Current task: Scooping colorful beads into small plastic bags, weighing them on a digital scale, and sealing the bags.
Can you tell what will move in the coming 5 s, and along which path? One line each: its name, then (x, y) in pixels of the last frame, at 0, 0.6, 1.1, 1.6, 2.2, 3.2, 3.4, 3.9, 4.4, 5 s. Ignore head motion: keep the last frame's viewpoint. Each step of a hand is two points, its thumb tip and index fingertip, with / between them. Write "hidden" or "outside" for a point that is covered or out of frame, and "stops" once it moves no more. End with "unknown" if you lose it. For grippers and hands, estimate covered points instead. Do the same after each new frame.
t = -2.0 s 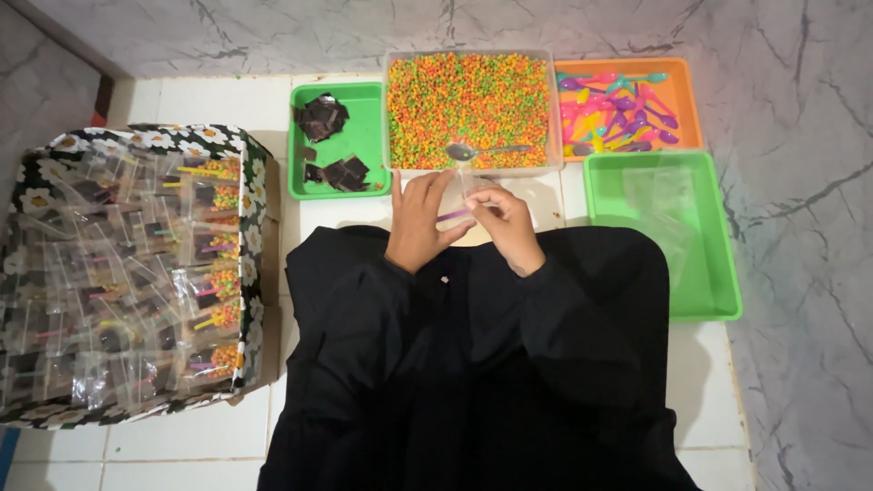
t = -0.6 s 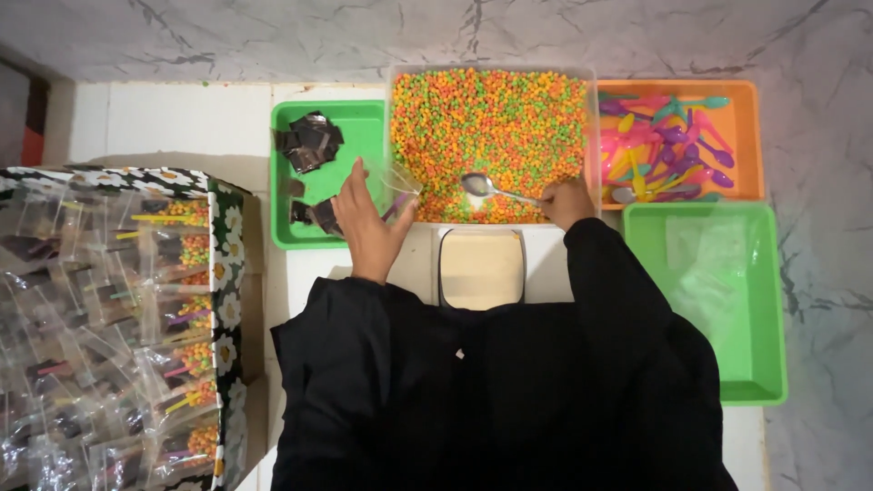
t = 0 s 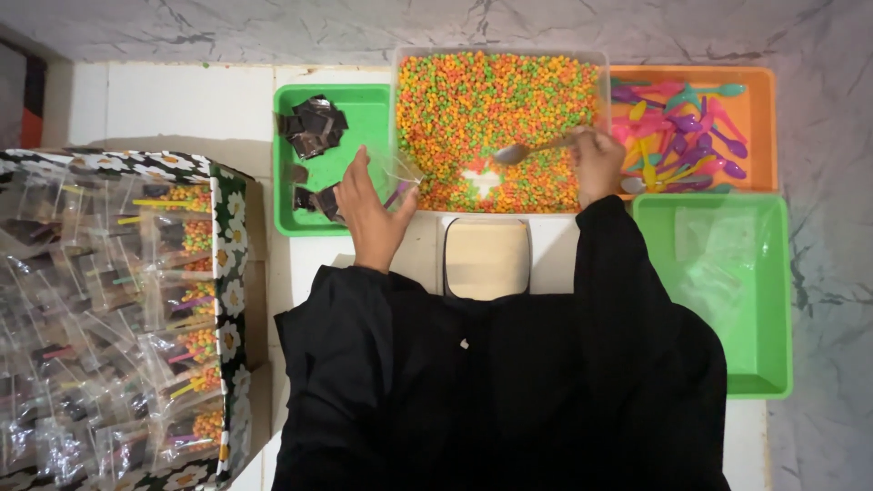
small clear zip bag: (400, 180) (410, 171) (440, 167) (434, 165) (414, 160) (429, 163) (432, 164) (409, 156) (426, 164) (431, 167)
metal spoon: (536, 147) (491, 154) (515, 143) (485, 142) (489, 172) (490, 154) (481, 158) (521, 168) (502, 178) (474, 165)
left hand: (418, 193)/(365, 147) (425, 191)/(383, 145) (450, 193)/(430, 150) (450, 189)/(418, 139) (435, 179)/(391, 132) (446, 191)/(412, 142) (446, 192)/(412, 139) (431, 165)/(380, 126) (446, 188)/(406, 141) (447, 194)/(415, 145)
right hand: (579, 134)/(574, 131) (529, 140)/(524, 146) (578, 125)/(567, 132) (540, 128)/(531, 129) (514, 169)/(517, 166) (547, 151)/(542, 157) (526, 158)/(523, 153) (550, 173)/(552, 169) (539, 178)/(540, 180) (520, 165)/(517, 161)

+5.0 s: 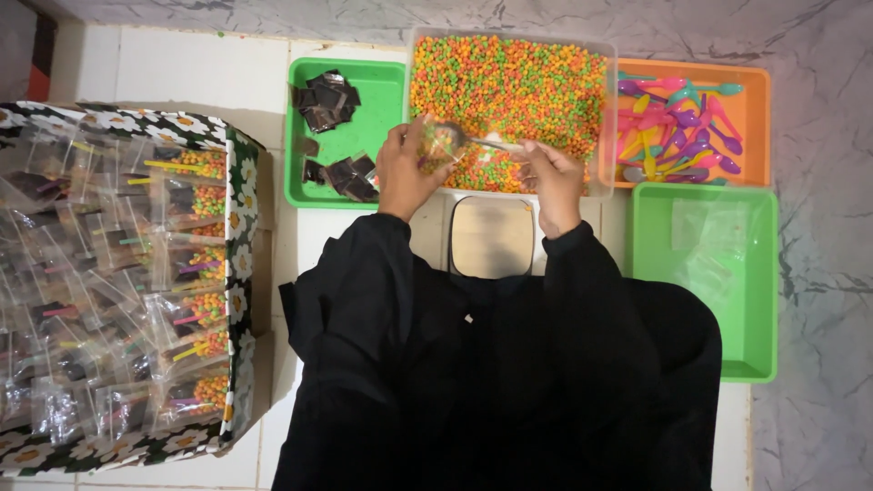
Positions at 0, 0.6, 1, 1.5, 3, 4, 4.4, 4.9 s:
small clear zip bag: (438, 143) (424, 130) (427, 134) (437, 140) (432, 135) (424, 133) (432, 135) (457, 133)
metal spoon: (483, 142) (510, 155) (488, 158) (509, 134) (513, 135) (504, 163) (493, 154) (515, 118)
left hand: (453, 172)/(424, 120) (446, 144)/(391, 96) (444, 147)/(399, 101) (451, 164)/(418, 112) (447, 160)/(409, 111) (446, 152)/(403, 105) (453, 155)/(411, 108) (466, 165)/(433, 109)
right hand: (528, 145)/(525, 142) (542, 161)/(544, 160) (527, 167)/(527, 165) (555, 140)/(549, 136) (564, 140)/(559, 146) (538, 168)/(538, 164) (533, 166)/(537, 159) (571, 133)/(566, 128)

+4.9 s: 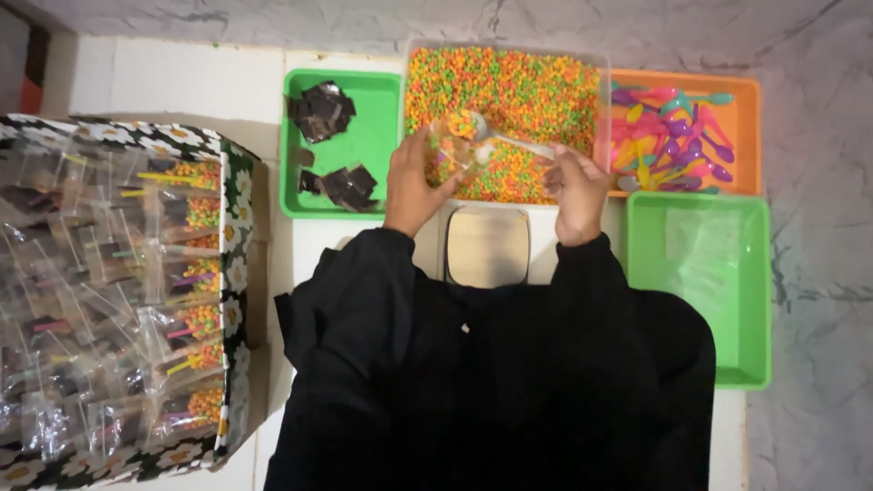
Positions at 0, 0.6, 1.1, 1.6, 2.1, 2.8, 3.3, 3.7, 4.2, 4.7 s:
small clear zip bag: (450, 150) (438, 148) (459, 176) (513, 202) (529, 255) (537, 188) (533, 191) (532, 185) (522, 212) (506, 218)
metal spoon: (502, 138) (518, 151) (494, 189) stops
left hand: (460, 181)/(426, 128) (457, 172)/(415, 118) (492, 191)/(416, 125) (531, 225)/(495, 167) (526, 253)/(513, 218) (412, 200)/(390, 179) (457, 219)/(444, 200) (493, 208)/(490, 195) (490, 212)/(488, 197) (452, 248)/(432, 220)
right hand: (559, 150)/(555, 146) (560, 170)/(558, 168) (544, 190)/(556, 180) (517, 222)/(515, 214) (541, 259)/(555, 223) (554, 185)/(549, 186) (550, 184)/(547, 194) (544, 189)/(547, 183) (534, 223)/(549, 199) (536, 199)/(539, 195)

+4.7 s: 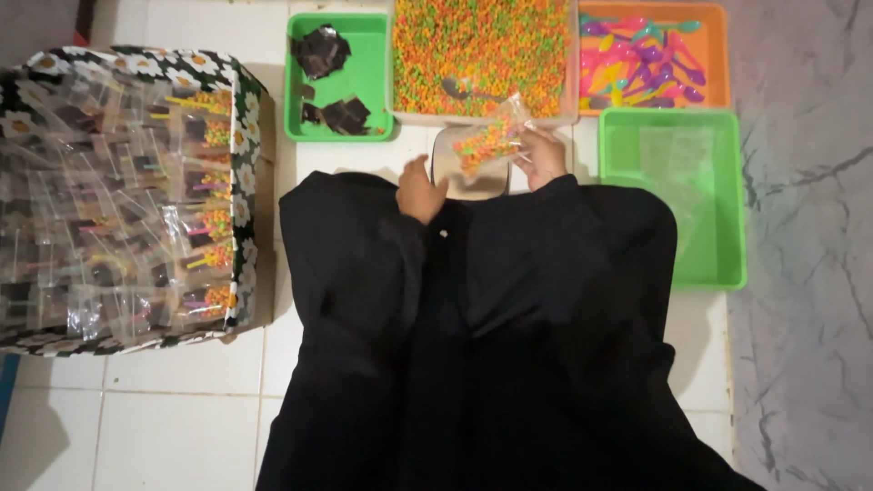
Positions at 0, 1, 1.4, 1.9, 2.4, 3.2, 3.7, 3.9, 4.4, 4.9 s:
small clear zip bag: (491, 139) (467, 160) (467, 160) (467, 160) (467, 160) (473, 152) (415, 97) (386, 93) (322, 88) (248, 82)
left hand: (445, 180)/(426, 157) (452, 227)/(448, 235) (446, 223)/(438, 230) (431, 206)/(426, 215) (367, 168)/(355, 163) (377, 172)/(368, 161) (411, 163)/(379, 103) (405, 156)/(361, 86) (340, 120)/(300, 87) (283, 99)/(226, 89)
right hand: (518, 123)/(523, 125) (485, 223)/(490, 224) (473, 231)/(487, 238) (472, 236)/(486, 240) (502, 180)/(517, 173) (503, 161)/(506, 156) (438, 116)/(438, 108) (413, 115)/(411, 106) (393, 104)/(390, 97) (376, 110)/(371, 102)

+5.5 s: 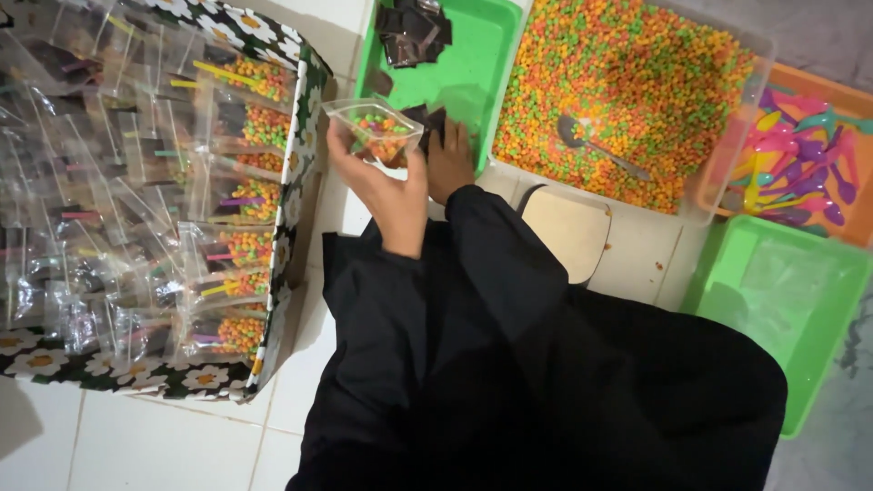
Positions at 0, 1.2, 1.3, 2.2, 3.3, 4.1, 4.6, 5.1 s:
small clear zip bag: (378, 134) (490, 210) (509, 237) (639, 397) (642, 401) (630, 389) (591, 376) (592, 368)
dark brown sachet: (434, 125) (620, 269) (640, 286) (703, 407) (671, 433) (640, 397) (616, 373) (615, 357)
left hand: (414, 146)/(333, 124) (533, 251)/(472, 182) (550, 285)/(496, 210) (648, 438)/(659, 391) (647, 432)/(673, 395) (644, 434)/(645, 372) (596, 361)/(613, 326) (612, 361)/(618, 336)
right hand: (418, 157)/(433, 130) (633, 273)/(644, 267) (651, 289)/(661, 284) (710, 404)/(737, 391) (696, 420)/(740, 427) (649, 396)/(668, 375) (648, 391)/(648, 366) (646, 368)/(690, 347)

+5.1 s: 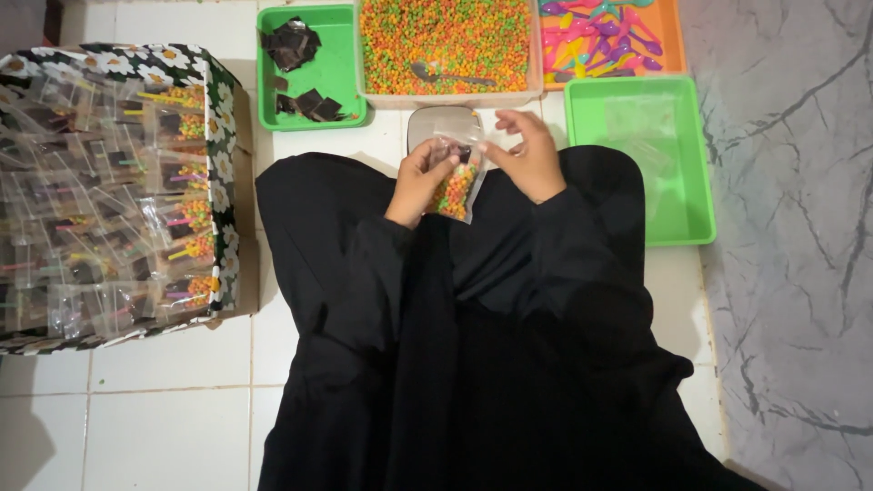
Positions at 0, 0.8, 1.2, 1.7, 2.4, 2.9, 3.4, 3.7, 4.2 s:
small clear zip bag: (457, 177) (462, 176) (462, 181) (464, 185) (462, 174) (455, 161) (345, 121) (179, 126) (115, 183)
dark brown sachet: (461, 154) (468, 155) (466, 161) (467, 167) (462, 156) (451, 140) (342, 112) (167, 135) hidden
left hand: (461, 158)/(457, 140) (465, 140)/(463, 142) (463, 147)/(463, 146) (459, 153)/(463, 148) (452, 146)/(456, 143) (439, 129)/(446, 132) (322, 104)/(330, 101) (142, 147)/(151, 130) (83, 208)/(71, 198)
right hand: (482, 148)/(496, 114) (482, 143)/(483, 141) (476, 146)/(488, 127) (475, 151)/(488, 126) (484, 139)/(485, 137) (504, 119)/(498, 117) (508, 143)/(506, 143) (507, 152)/(503, 150) (498, 154)/(498, 150)

